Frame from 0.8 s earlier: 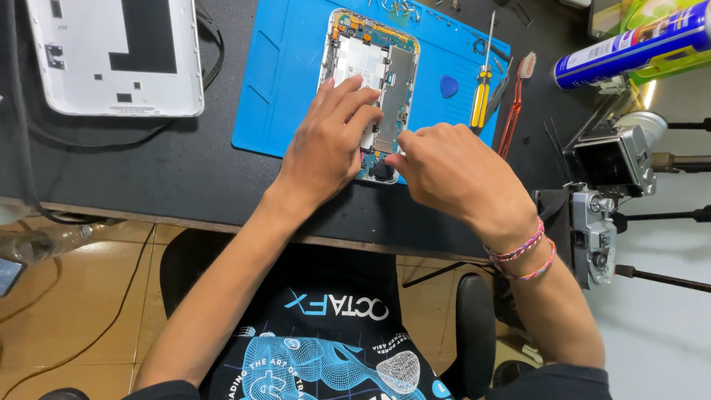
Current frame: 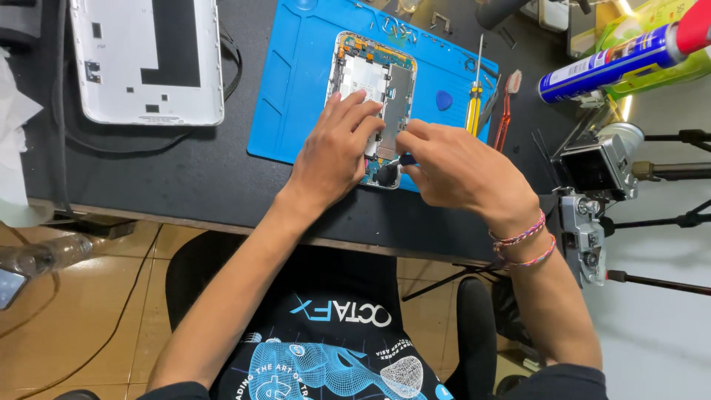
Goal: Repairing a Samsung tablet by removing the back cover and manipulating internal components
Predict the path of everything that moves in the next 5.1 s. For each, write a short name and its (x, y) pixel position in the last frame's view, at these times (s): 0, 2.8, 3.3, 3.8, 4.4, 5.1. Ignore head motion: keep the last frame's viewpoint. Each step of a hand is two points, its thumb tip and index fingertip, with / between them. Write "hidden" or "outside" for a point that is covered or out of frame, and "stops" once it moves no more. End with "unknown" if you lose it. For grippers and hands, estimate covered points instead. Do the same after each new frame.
blue precision screwdriver: (407, 160) (530, 51) (518, 84) (521, 82) (479, 110) (460, 110)
right hand: (410, 167)/(403, 153) (526, 51)/(536, 47) (509, 62)/(505, 60) (519, 57)/(517, 59) (436, 77)/(440, 70) (423, 85)/(439, 73)

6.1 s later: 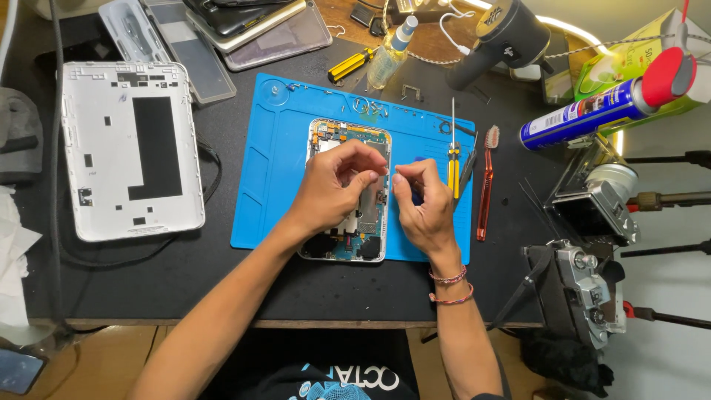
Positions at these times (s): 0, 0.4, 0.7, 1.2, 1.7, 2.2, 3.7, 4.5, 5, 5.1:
blue precision screwdriver: (416, 191) (411, 196) (413, 195) (413, 197) (407, 184) hidden (403, 198) (417, 183) (428, 220) (428, 230)
left hand: (379, 173)/(386, 162) (377, 178)/(385, 161) (357, 176)/(381, 155) (354, 178)/(384, 157) (343, 163)/(367, 156) (385, 179)/(389, 165) (384, 177)/(388, 175) (362, 179)/(371, 182) (368, 192)/(375, 198) (369, 190)/(373, 197)
right hand: (399, 173)/(398, 172) (389, 176)/(381, 169) (387, 172)/(382, 166) (384, 179)/(389, 167) (379, 187)/(372, 180) (391, 172)/(385, 176) (382, 188)/(392, 185) (403, 177)/(403, 167) (413, 219)/(412, 207) (413, 229)/(412, 219)

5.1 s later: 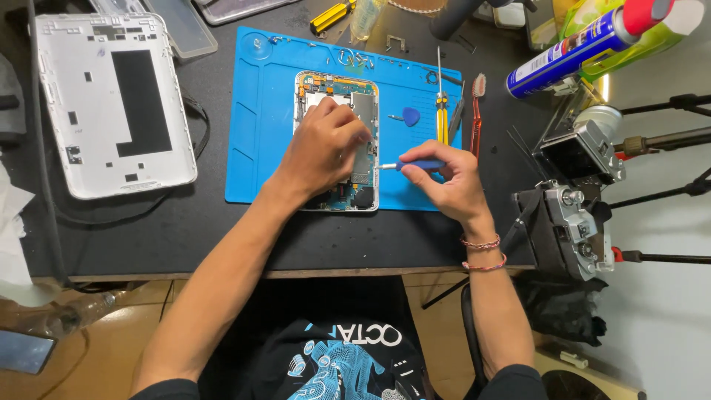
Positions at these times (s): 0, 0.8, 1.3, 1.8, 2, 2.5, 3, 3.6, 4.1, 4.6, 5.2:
blue precision screwdriver: (418, 166) (403, 181) hidden hidden hidden hidden hidden hidden (363, 181) (374, 177) (388, 169)
left hand: (358, 133)/(362, 140) (334, 147)/(362, 155) (334, 148)/(359, 156) (333, 153)/(355, 157) (331, 156)/(353, 159) (328, 156)/(350, 158) (330, 152)/(349, 155) (330, 153)/(350, 156) (331, 154)/(351, 155) (332, 154)/(355, 156) (333, 151)/(358, 157)
right hand: (403, 166)/(401, 156) (393, 184)/(392, 182) (369, 174)/(380, 184) (372, 192)/(360, 183) (386, 181)/(370, 180) (370, 190)/(375, 179) (369, 176)/(364, 170) (369, 182)/(351, 175) (354, 193)/(351, 166) (376, 188)/(355, 170) (383, 173)/(372, 165)

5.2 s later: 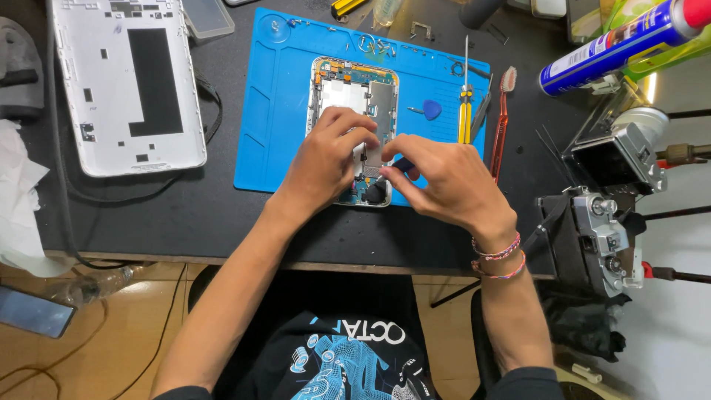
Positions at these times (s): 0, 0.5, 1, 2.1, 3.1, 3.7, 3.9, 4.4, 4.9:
blue precision screwdriver: (401, 166) (408, 169) (419, 165) (463, 129) (452, 150) (413, 143) (414, 142) (407, 135) (407, 135)
left hand: (345, 143)/(371, 151) (346, 142)/(374, 150) (346, 140)/(374, 149) (420, 147)/(423, 145) (363, 125)/(394, 128) (333, 135)/(364, 146) (333, 140)/(362, 148) (336, 140)/(358, 150) (350, 154)/(355, 149)
right hand: (395, 170)/(384, 160) (397, 178)/(382, 153) (407, 166)/(402, 153) (471, 126)/(476, 129) (442, 145)/(445, 132) (404, 144)/(395, 135) (406, 142)/(409, 125) (364, 190)/(360, 183) (351, 208)/(358, 181)

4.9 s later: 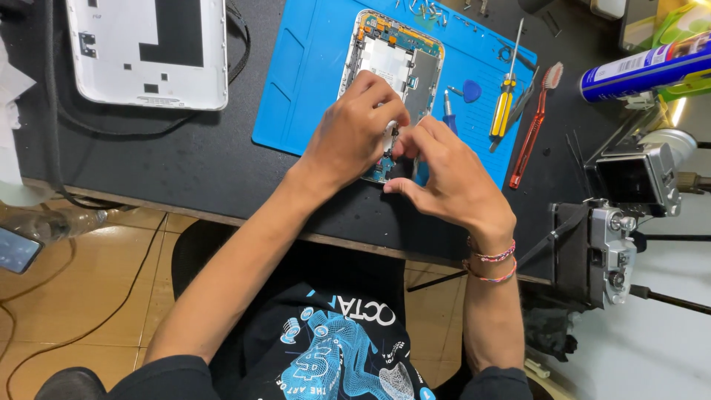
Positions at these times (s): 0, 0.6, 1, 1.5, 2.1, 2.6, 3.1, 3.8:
right hand: (383, 186)/(397, 157) (386, 188)/(399, 161) (402, 162)/(403, 164) (407, 163)/(404, 161) (402, 185)/(403, 166) (396, 187)/(406, 165) stops

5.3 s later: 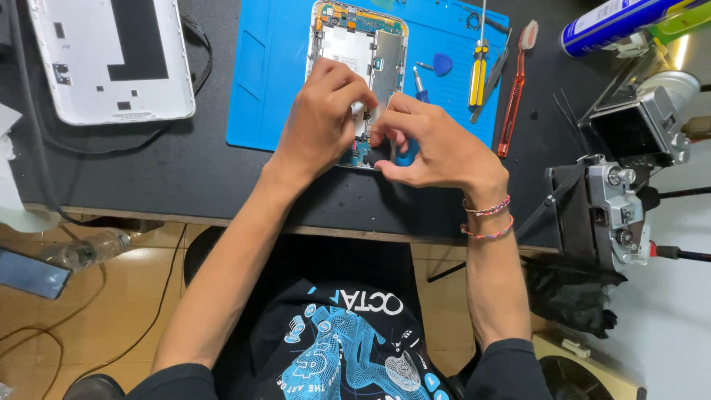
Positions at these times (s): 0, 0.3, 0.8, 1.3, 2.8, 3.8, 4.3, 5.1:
right hand: (377, 163)/(379, 149) (377, 164)/(381, 150) (380, 168)/(383, 147) (377, 162)/(385, 148) (368, 159)/(371, 150) (368, 164)/(370, 151) (367, 164)/(371, 151) (385, 135)/(381, 134)

